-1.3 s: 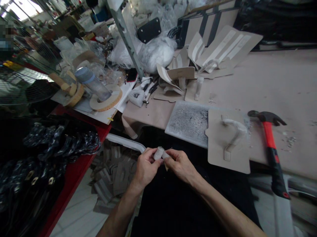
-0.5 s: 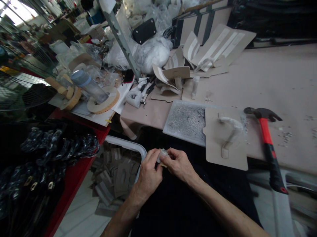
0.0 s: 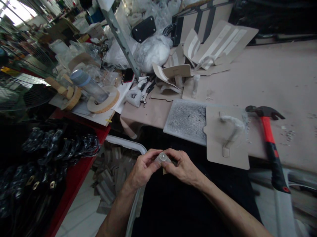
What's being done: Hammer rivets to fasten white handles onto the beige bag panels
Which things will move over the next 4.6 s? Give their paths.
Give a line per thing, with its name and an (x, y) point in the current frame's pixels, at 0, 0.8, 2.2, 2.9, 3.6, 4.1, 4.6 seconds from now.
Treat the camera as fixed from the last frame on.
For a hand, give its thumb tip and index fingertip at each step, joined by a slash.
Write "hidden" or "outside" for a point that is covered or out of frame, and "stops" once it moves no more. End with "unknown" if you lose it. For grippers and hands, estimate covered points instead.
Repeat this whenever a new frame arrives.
small white tape roll: (162, 158) (159, 156) (161, 154) (162, 155) (163, 156) (160, 153) (160, 152)
tan tape backing strip: (165, 170) hidden (171, 180) (175, 179) (176, 180) (176, 175) (180, 177)
left hand: (161, 163)/(162, 151) (157, 159)/(158, 153) (162, 156)/(161, 153) (164, 156)/(162, 153) (167, 163)/(160, 155) (162, 156)/(162, 149) (164, 154)/(161, 150)
right hand: (162, 163)/(160, 161) (164, 161)/(162, 157) (165, 154)/(165, 160) (168, 154)/(169, 161) (166, 156)/(166, 162) stops

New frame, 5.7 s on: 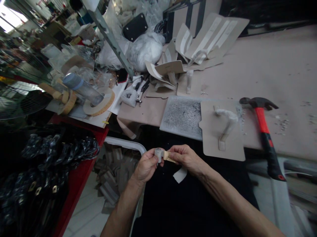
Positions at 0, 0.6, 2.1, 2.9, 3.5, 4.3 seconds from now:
small white tape roll: (159, 154) (161, 154) (151, 155) (153, 155) stops
tan tape backing strip: (178, 171) (180, 172) (159, 164) (160, 171) (162, 163) (164, 154)
left hand: (160, 156)/(164, 151) (166, 157)/(163, 151) (156, 156)/(159, 155) (159, 157)/(160, 157) (158, 154)/(156, 154) (158, 152)/(159, 154)
right hand: (168, 155)/(167, 159) (168, 157)/(166, 160) (152, 149)/(153, 151) (155, 153)/(154, 145) (155, 158)/(162, 158) (167, 154)/(163, 156)

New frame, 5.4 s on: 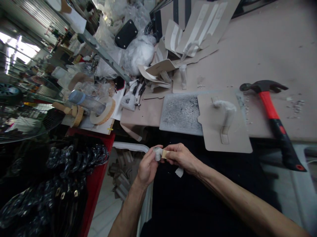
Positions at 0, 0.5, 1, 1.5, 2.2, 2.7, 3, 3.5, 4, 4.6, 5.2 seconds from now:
left hand: (155, 151)/(161, 147) (161, 150)/(162, 149) (165, 155)/(160, 152) (166, 156)/(167, 152) (163, 151)/(165, 150) (162, 151)/(161, 149) (157, 151)/(157, 149) (159, 150)/(159, 149) (159, 150)/(157, 146) (163, 153)/(159, 148) (156, 150)/(161, 145)
right hand: (166, 157)/(162, 159) (167, 157)/(163, 158) (167, 158)/(166, 162) (169, 157)/(168, 159) (169, 155)/(168, 157) (169, 156)/(170, 161) (173, 155)/(176, 160) (173, 156)/(176, 160) (172, 156)/(173, 160) (171, 160)/(169, 161) (173, 156)/(173, 158)

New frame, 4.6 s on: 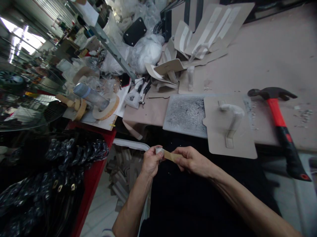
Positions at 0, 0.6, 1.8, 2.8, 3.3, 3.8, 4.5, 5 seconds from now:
small white tape roll: (159, 151) (160, 152) (160, 151) (158, 152) (157, 154) (159, 155) (164, 153) (163, 156)
left hand: (166, 153)/(162, 147) (159, 149)/(164, 145) (167, 154)/(161, 148) (164, 156)/(160, 147) (161, 155)/(162, 149) (162, 154)/(164, 150) (170, 158)/(164, 151) (161, 155)/(168, 150)
right hand: (174, 160)/(172, 161) (177, 156)/(176, 158) (177, 157)/(179, 162) (165, 155)/(166, 158) (172, 155)/(170, 159) (169, 155)/(170, 161) stops

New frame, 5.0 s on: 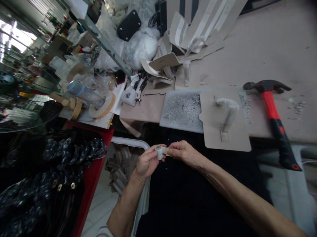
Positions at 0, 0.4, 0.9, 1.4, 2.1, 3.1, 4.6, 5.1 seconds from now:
small white tape roll: (159, 152) (161, 150) (162, 150) (159, 149) (128, 149) (135, 146) (146, 144) (150, 143)
tan tape backing strip: (167, 151) (167, 151) (167, 152) (168, 150) (148, 129) hidden hidden hidden
left hand: (158, 152)/(164, 147) (164, 151)/(164, 146) (167, 153)/(162, 147) (165, 151)/(159, 145) (130, 148)/(128, 145) (139, 146)/(137, 142) (150, 148)/(144, 139) (152, 148)/(148, 138)
right hand: (166, 151)/(168, 158) (166, 150)/(167, 156) (167, 152)/(170, 158) (170, 150)/(174, 156) (149, 130)/(149, 134) (143, 145)/(145, 150) (148, 144)/(151, 150) (150, 142)/(151, 146)

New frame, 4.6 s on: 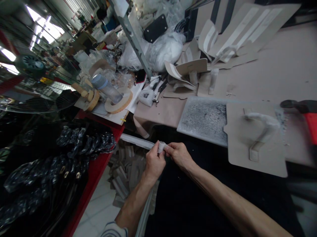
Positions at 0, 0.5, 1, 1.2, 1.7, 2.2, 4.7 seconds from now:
small white tape roll: (161, 147) (166, 146) (166, 150) (165, 151) (165, 153) (159, 150) (159, 168)
left hand: (164, 152)/(159, 141) (168, 153)/(165, 141) (169, 151)/(166, 143) (170, 152)/(170, 149) (170, 153)/(168, 149) (162, 148)/(160, 147) (165, 163)/(161, 160)
right hand: (165, 147)/(166, 154) (167, 146)/(167, 150) (168, 151)/(168, 154) (168, 151)/(169, 156) (169, 150)/(173, 157) (167, 166)/(165, 170) (167, 161)/(170, 162)

